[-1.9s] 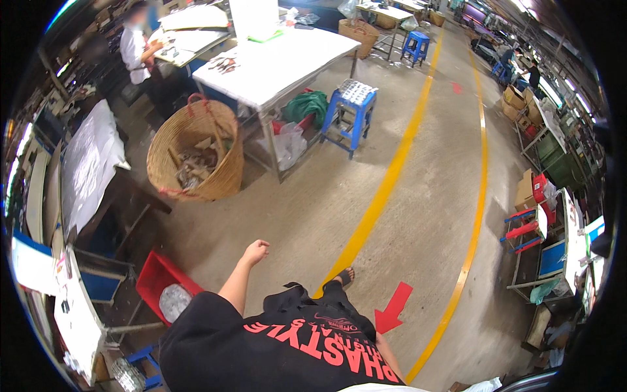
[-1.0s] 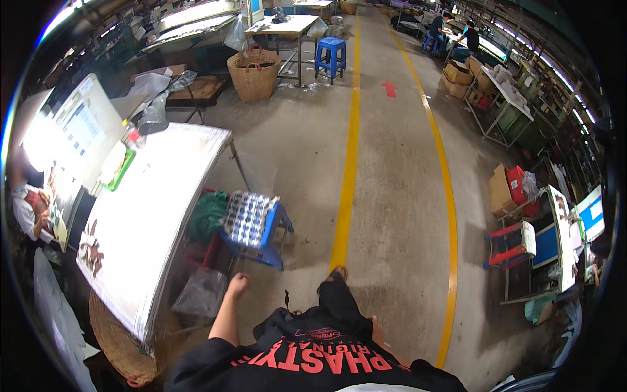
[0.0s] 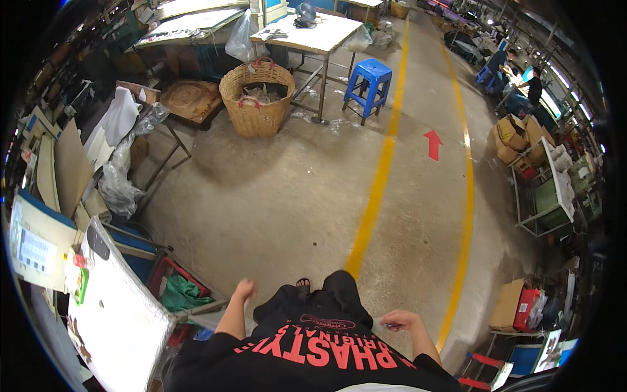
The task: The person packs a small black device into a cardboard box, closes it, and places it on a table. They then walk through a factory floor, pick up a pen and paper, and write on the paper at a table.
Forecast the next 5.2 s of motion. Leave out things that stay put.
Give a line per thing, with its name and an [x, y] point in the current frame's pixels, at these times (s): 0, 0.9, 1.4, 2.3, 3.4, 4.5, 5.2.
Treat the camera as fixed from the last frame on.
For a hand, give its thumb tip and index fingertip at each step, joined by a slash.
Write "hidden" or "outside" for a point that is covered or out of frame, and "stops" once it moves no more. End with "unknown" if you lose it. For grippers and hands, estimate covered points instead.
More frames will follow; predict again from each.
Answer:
small white card: [391, 325] [351, 127] [333, 63] [322, 63] [373, 65] [337, 45] hidden
blue ballpoint pen: hidden hidden hidden [333, 66] [383, 68] [351, 45] hidden
grey cardboard strip with handwritten table: hidden hidden hidden hidden [327, 35] [332, 42] [345, 3]
left hand: [256, 283]/[258, 283] [285, 195]/[285, 200] [275, 51]/[277, 53] outside [343, 38]/[345, 43] [335, 35]/[334, 36] outside
right hand: [383, 322]/[382, 327] [354, 123]/[356, 127] [337, 60]/[336, 63] [329, 59]/[327, 62] [380, 63]/[377, 65] [341, 41]/[342, 44] [336, 38]/[338, 39]

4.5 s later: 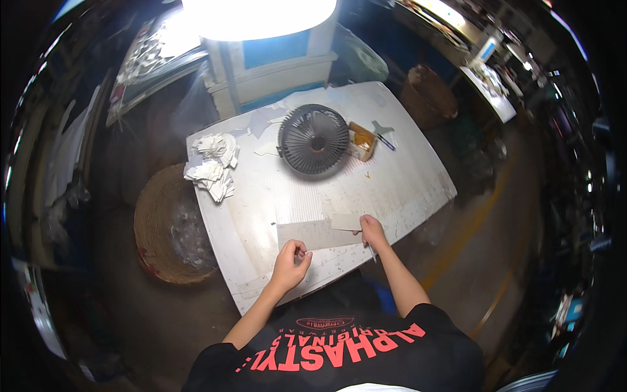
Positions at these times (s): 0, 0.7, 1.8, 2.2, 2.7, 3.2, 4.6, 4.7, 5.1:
small white card: [345, 222] hidden [344, 219] [352, 234] [362, 240] stops
blue ballpoint pen: [369, 246] hidden [357, 212] [384, 232] [386, 227] [387, 221] [369, 232] stops
grey cardboard strip with handwritten table: [318, 234] [372, 261] [337, 239] stops
left hand: [311, 253]/[306, 251] [441, 250]/[433, 273] [344, 259]/[341, 246] [344, 259]/[341, 246] [357, 253]/[360, 243] stops
right hand: [362, 218]/[358, 225] [356, 208]/[360, 210] [355, 208]/[357, 207] [377, 236]/[375, 224] [389, 222]/[384, 217] [373, 216]/[371, 222] [351, 228]/[357, 232] [351, 228]/[357, 232] [355, 223]/[359, 230]

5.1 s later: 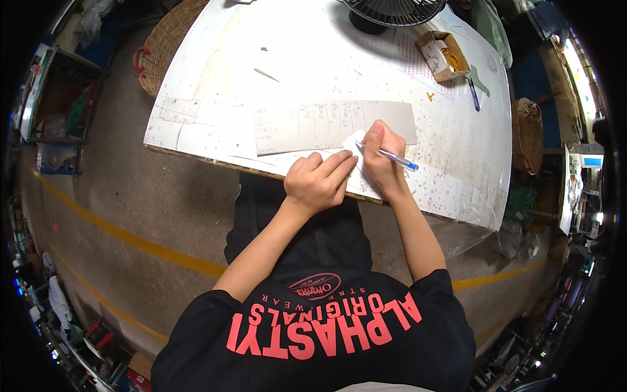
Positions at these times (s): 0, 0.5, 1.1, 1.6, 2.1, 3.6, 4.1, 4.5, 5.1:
right hand: [373, 124]/[372, 142] [369, 123]/[369, 141] [372, 120]/[372, 139] [375, 119]/[372, 138] [379, 117]/[373, 136] [372, 129]/[371, 147] [374, 127]/[372, 146] [382, 132]/[373, 152] [374, 134]/[369, 153]

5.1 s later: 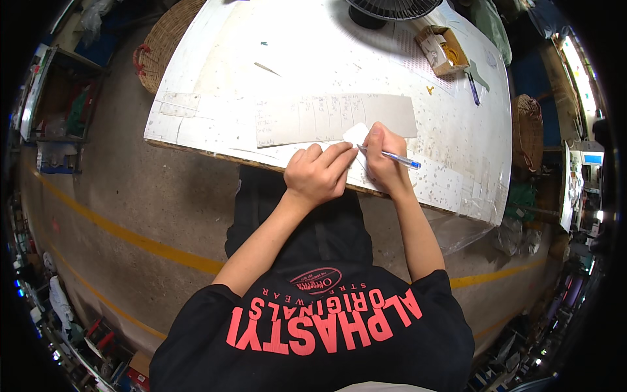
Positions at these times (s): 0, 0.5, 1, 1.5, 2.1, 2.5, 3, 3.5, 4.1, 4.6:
blue ballpoint pen: [391, 156] [393, 157] [395, 155] [394, 154] [398, 160] [396, 161] [398, 159] [399, 160] [400, 166] [399, 167]
right hand: [374, 127]/[370, 146] [374, 126]/[372, 145] [379, 124]/[374, 144] [381, 123]/[376, 143] [387, 129]/[377, 149] [379, 131]/[374, 149] [383, 129]/[377, 148] [388, 129]/[378, 149] [388, 136]/[378, 155] [387, 137]/[378, 156]

